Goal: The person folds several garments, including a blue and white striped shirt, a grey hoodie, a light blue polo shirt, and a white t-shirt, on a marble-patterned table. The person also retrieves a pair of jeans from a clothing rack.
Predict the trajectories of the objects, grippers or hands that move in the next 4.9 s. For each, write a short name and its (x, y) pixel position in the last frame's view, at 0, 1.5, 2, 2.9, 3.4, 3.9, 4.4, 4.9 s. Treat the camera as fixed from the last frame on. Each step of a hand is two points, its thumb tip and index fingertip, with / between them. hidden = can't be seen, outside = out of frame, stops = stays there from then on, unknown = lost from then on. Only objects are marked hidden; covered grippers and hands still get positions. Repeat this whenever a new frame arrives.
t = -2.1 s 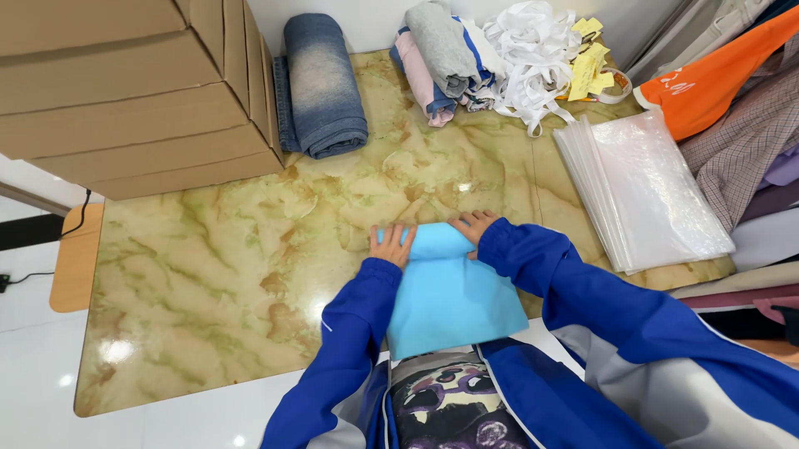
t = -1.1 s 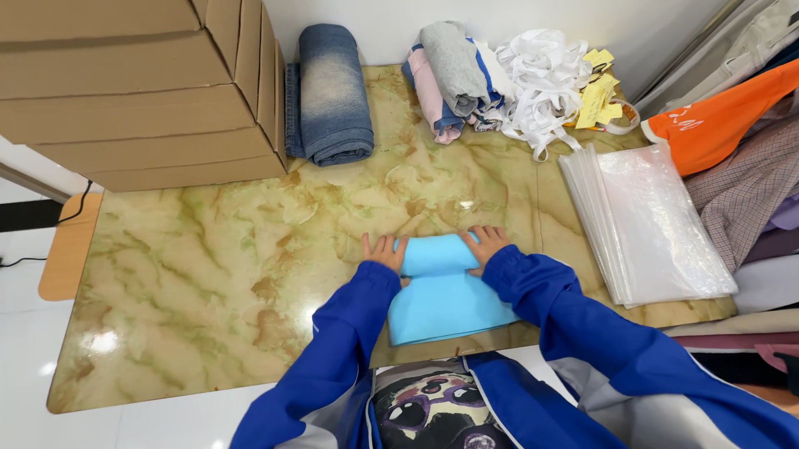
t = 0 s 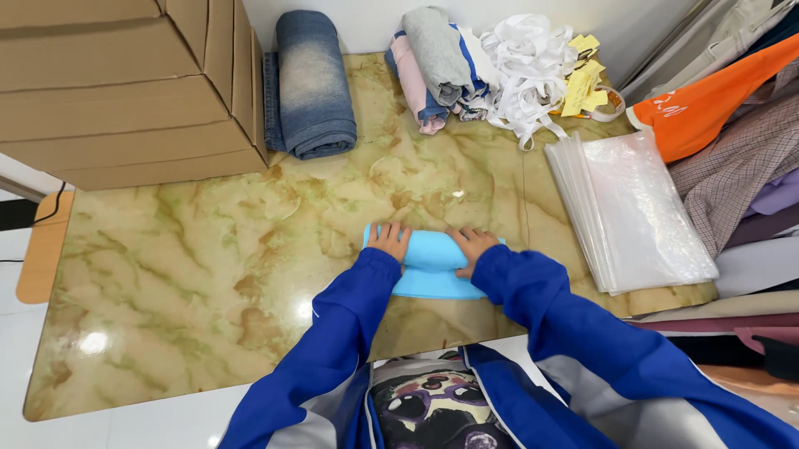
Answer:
light blue shirt: (433, 259) (408, 217) (435, 149) (464, 23) (461, 42) stops
left hand: (398, 266)/(406, 232) (449, 242)/(421, 243) (472, 177)/(431, 177) (445, 67)/(445, 67) (427, 88)/(434, 83) (401, 102)/(411, 97) (551, 146)/(563, 146) outside
right hand: (457, 273)/(445, 231) (425, 267)/(445, 233) (440, 202)/(472, 173) (458, 41)/(485, 47) (503, 66)/(515, 65) (564, 129)/(565, 124) (783, 329)/(788, 327) outside

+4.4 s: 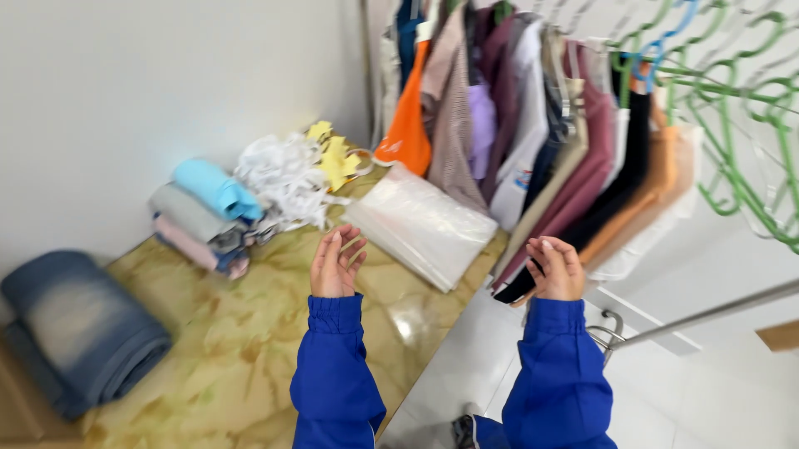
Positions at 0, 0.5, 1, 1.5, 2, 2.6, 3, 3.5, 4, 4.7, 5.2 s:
white t-shirt: (662, 218) (662, 218) (658, 168) (654, 205) (634, 259) (609, 330) (545, 366) (489, 445) outside (486, 419) outside
left hand: (338, 236)/(348, 229) (525, 199)/(532, 198) (674, 203)/(668, 193) (709, 193)/(687, 161) (687, 247)/(679, 237) (632, 265)/(636, 254) (576, 372)/(557, 308) (411, 440)/(396, 433) outside (515, 406)/(484, 387) outside/(509, 436)
right hand: (544, 244)/(546, 240) (642, 216)/(644, 209) (669, 198)/(690, 172) (666, 236)/(666, 230) (643, 286)/(640, 281) (634, 284)/(638, 280) (553, 350)/(551, 347) (586, 387)/(584, 388) (572, 402)/(563, 395) (487, 380)/(486, 401) outside

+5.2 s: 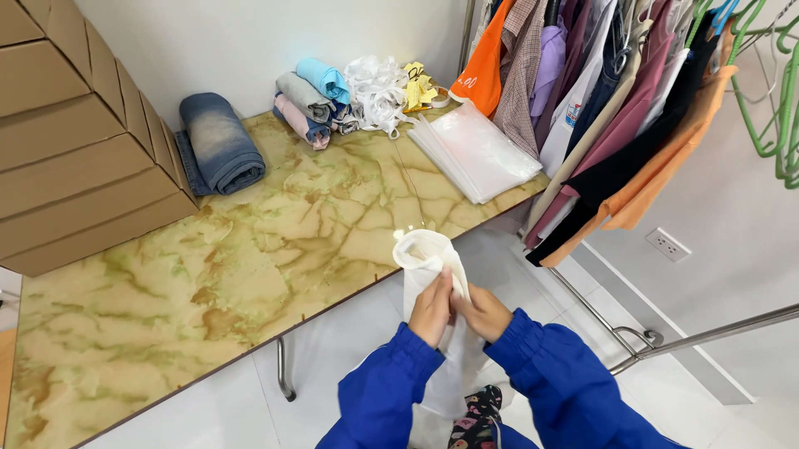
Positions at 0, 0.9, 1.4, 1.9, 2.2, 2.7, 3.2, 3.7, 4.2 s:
white t-shirt: (434, 299) (433, 282) (422, 272) (404, 261) (382, 244) (355, 208) (369, 237) (369, 241) (378, 244)
left hand: (446, 270)/(460, 276) (430, 277)/(421, 253) (378, 266)/(378, 262) (361, 257)/(360, 249) (343, 237)/(339, 233) (305, 171)/(296, 171) (323, 197)/(318, 205) (320, 209)/(310, 200) (326, 216)/(326, 203)
right hand: (445, 293)/(448, 303) (472, 283)/(469, 276) (485, 250)/(486, 246) (460, 235)/(451, 219) (428, 195)/(425, 202) (359, 130)/(358, 140) (368, 187)/(375, 180) (371, 191)/(368, 179) (384, 202)/(369, 188)

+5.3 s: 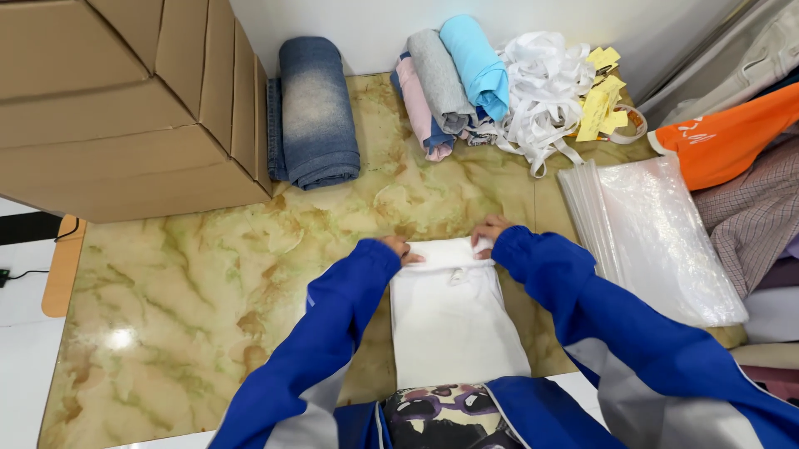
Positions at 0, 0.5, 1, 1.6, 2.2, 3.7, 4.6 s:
left hand: (422, 257)/(403, 255) (401, 274)/(405, 243) (400, 269)/(396, 248) (407, 273)/(403, 249) (405, 237)/(402, 232) (432, 284)/(417, 252) (426, 282)/(392, 243)
right hand: (474, 258)/(473, 242) (466, 275)/(462, 244) (466, 260)/(463, 241) (461, 271)/(461, 240) (464, 256)/(459, 230) (481, 286)/(468, 244) (482, 262)/(470, 228)

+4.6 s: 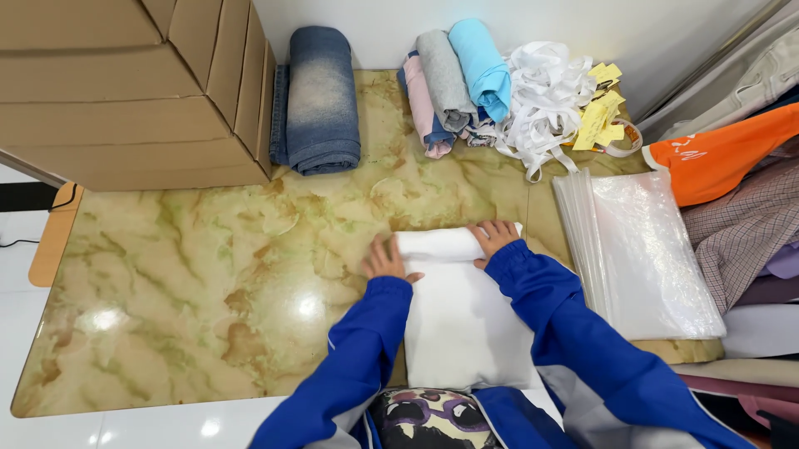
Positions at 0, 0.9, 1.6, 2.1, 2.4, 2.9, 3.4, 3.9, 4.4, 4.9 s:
white t-shirt: (459, 306) (451, 299) (454, 306) (443, 291) (439, 293) (437, 279) (430, 267) (433, 264) (433, 262) (429, 252)
left hand: (423, 275)/(392, 235) (428, 261)/(430, 216) (428, 266)/(419, 234) (420, 264)/(423, 224) (417, 268)/(417, 225) (413, 256)/(419, 222) (412, 260)/(400, 229) (409, 264)/(402, 233) (408, 236)/(416, 217) (405, 263)/(409, 222)
right hand: (478, 260)/(468, 226) (463, 248)/(455, 222) (490, 258)/(479, 234) (460, 263)/(452, 226) (458, 262)/(451, 227) (453, 264)/(446, 228) (452, 259)/(445, 222) (460, 254)/(447, 222) (450, 259)/(443, 220) (451, 257)/(445, 224)

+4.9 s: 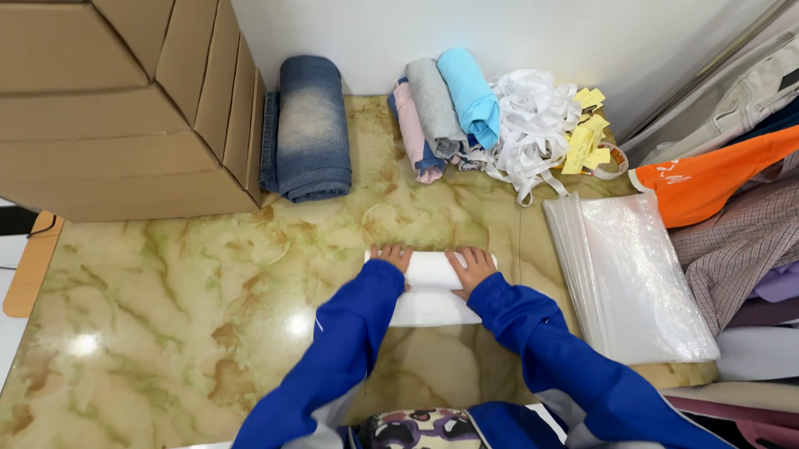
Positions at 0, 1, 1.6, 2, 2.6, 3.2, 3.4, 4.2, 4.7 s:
white t-shirt: (431, 279) (409, 263) (398, 192) (391, 137) (389, 132) (375, 135) (375, 135) (375, 135) hidden
left hand: (406, 290)/(409, 248) (390, 272)/(403, 244) (412, 228)/(383, 219) (402, 168)/(379, 164) (400, 176)/(375, 167) (457, 248)/(460, 242) (526, 302)/(533, 297) outside outside
right hand: (453, 284)/(447, 251) (439, 304)/(438, 257) (404, 235)/(418, 216) (438, 219)/(446, 210) (473, 197)/(483, 190) (604, 347)/(637, 344) (672, 427)/(716, 432) outside outside

